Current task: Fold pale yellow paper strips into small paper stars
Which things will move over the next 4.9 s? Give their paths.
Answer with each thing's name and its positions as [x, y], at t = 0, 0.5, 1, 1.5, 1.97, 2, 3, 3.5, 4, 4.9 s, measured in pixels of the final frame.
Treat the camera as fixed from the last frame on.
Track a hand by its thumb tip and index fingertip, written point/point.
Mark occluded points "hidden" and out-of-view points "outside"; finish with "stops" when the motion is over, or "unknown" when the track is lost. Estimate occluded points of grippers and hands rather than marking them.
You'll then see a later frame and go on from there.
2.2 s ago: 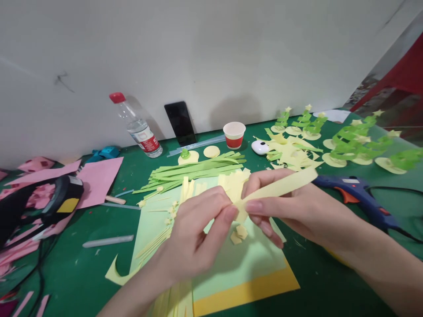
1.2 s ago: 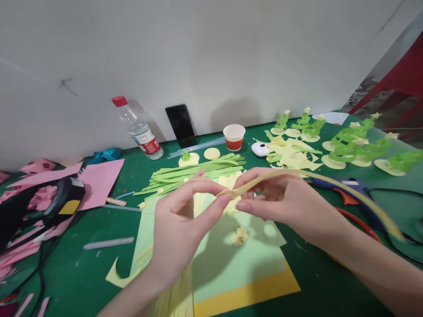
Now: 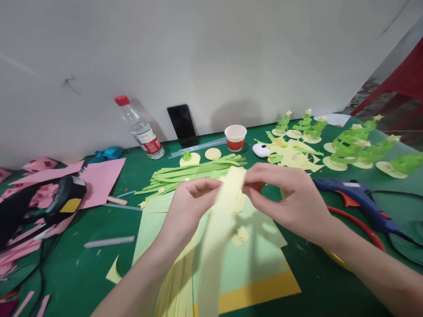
pale yellow paper strip: [226, 198] [207, 200] [211, 177] [201, 175] [198, 177] [199, 177] [238, 173] [242, 171] [255, 164] [261, 164]
left hand: [232, 188]/[229, 200] [233, 188]/[234, 200] [229, 187]/[234, 189] [230, 183]/[234, 190] [232, 186]/[233, 188] [232, 186]/[233, 188] [237, 188]/[236, 190] [236, 191]/[241, 194] [233, 188]/[230, 177] [229, 190]/[228, 225]
right hand: [247, 188]/[237, 201] [242, 188]/[231, 193] [242, 192]/[253, 201] [236, 195]/[237, 200] [234, 193]/[232, 193] [234, 193]/[233, 192] [235, 195]/[247, 208] [239, 194]/[254, 214] [240, 188]/[246, 200] [241, 191]/[231, 216]

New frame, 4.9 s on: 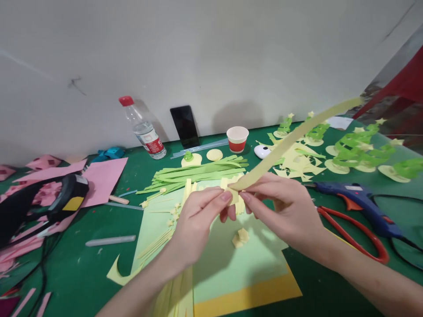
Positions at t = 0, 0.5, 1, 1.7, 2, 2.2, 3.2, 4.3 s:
pale yellow paper strip: [264, 166] [232, 214] [232, 177] [219, 175] [219, 174] [231, 172] [255, 171] [251, 188]
left hand: [232, 191]/[230, 226] [225, 185]/[222, 216] [229, 193]/[246, 205] [240, 194]/[238, 201] [238, 191]/[239, 203] [234, 192]/[246, 205] [239, 197]/[244, 202] [242, 197]/[243, 199]
right hand: [243, 192]/[234, 216] [244, 190]/[235, 200] [243, 203]/[251, 218] [237, 204]/[242, 215] [235, 206]/[252, 225] [241, 213]/[253, 226] [239, 201]/[247, 208] [247, 192]/[239, 207]

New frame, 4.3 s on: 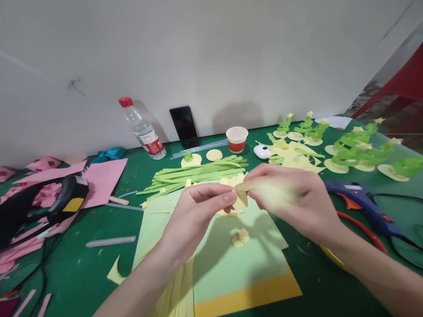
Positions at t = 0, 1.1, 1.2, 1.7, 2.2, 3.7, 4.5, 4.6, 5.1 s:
pale yellow paper strip: [250, 188] [230, 186] [228, 189] [228, 188] [222, 189] [228, 191] [245, 193] [241, 189] [246, 195]
left hand: [241, 197]/[242, 199] [241, 200]/[245, 213] [240, 199]/[244, 206] [241, 198]/[245, 207] [234, 192]/[238, 197] [241, 201]/[247, 205] [238, 204]/[243, 217] [241, 204]/[241, 220] [250, 214]/[242, 236]
right hand: [246, 192]/[238, 207] [243, 199]/[252, 212] [240, 201]/[245, 214] [237, 202]/[249, 229] [239, 201]/[240, 208] [244, 200]/[252, 226] [247, 193]/[252, 209] [249, 195]/[247, 205] [240, 218]/[257, 217]

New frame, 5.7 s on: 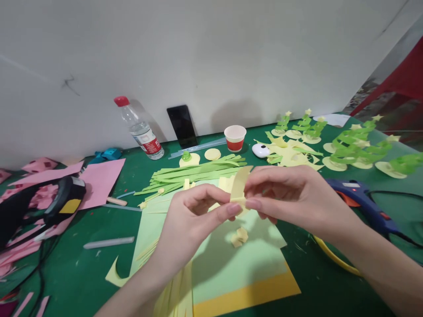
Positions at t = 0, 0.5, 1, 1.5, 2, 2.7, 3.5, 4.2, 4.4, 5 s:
pale yellow paper strip: [239, 192] [241, 219] [242, 200] [239, 206] [245, 213] [249, 221] [245, 200] [240, 205] [241, 204] [247, 224]
left hand: [243, 206]/[238, 213] [245, 209]/[237, 202] [230, 190]/[243, 202] [240, 205]/[245, 219] [249, 215]/[242, 214] [253, 220]/[250, 218] [230, 181]/[247, 197] [236, 198]/[231, 212] [238, 201]/[232, 215] [250, 223]/[240, 266]
right hand: [240, 212]/[241, 209] [253, 198]/[231, 217] [243, 199]/[241, 219] [242, 211]/[247, 220] [247, 218]/[238, 218] [258, 241]/[262, 234] [247, 202]/[256, 228] [235, 213]/[257, 234] [240, 209]/[253, 229] [245, 212]/[272, 240]

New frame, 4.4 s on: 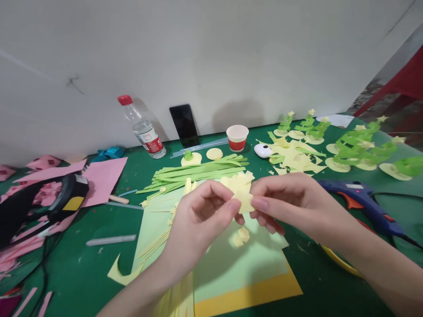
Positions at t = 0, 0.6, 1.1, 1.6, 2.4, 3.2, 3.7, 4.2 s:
pale yellow paper strip: [245, 203] [250, 222] [243, 218] [243, 214] [262, 227] [275, 218] [283, 221] [280, 223]
scissors with red and yellow handles: [338, 247] [338, 247] [338, 247] [338, 247] [343, 229] [360, 246] [335, 249] [331, 249]
left hand: [242, 200]/[236, 213] [254, 221]/[243, 264] [250, 222]/[237, 266] [253, 219]/[237, 257] [274, 231]/[260, 271] [283, 222]/[280, 271] [289, 222]/[271, 267] [288, 229]/[278, 271]
right hand: [243, 208]/[257, 228] [250, 211]/[276, 239] unknown

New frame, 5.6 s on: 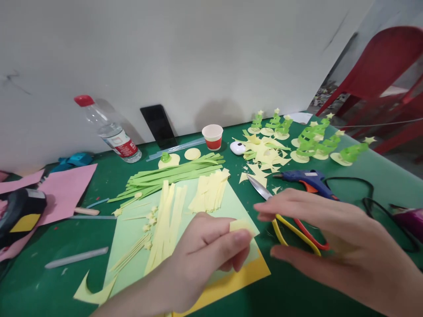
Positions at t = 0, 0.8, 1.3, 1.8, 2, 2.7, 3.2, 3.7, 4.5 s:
pale yellow paper strip: [241, 227] [247, 227] [250, 221] [249, 218] [248, 220] [251, 219] [245, 210] [248, 211] [241, 207]
left hand: [253, 228]/[229, 274] [261, 234]/[246, 246] [245, 222]/[248, 235] [247, 216]/[243, 229] [251, 215]/[238, 231] [246, 215]/[243, 241] [237, 208]/[228, 240] [241, 207]/[241, 235] [236, 208]/[235, 219]
right hand: [264, 236]/[249, 216] [248, 236]/[239, 230] [254, 219]/[243, 217] [251, 217]/[239, 218] [250, 221]/[241, 221] [254, 220]/[241, 218] [250, 210]/[240, 213] [247, 208]/[237, 211] [246, 201]/[249, 216]

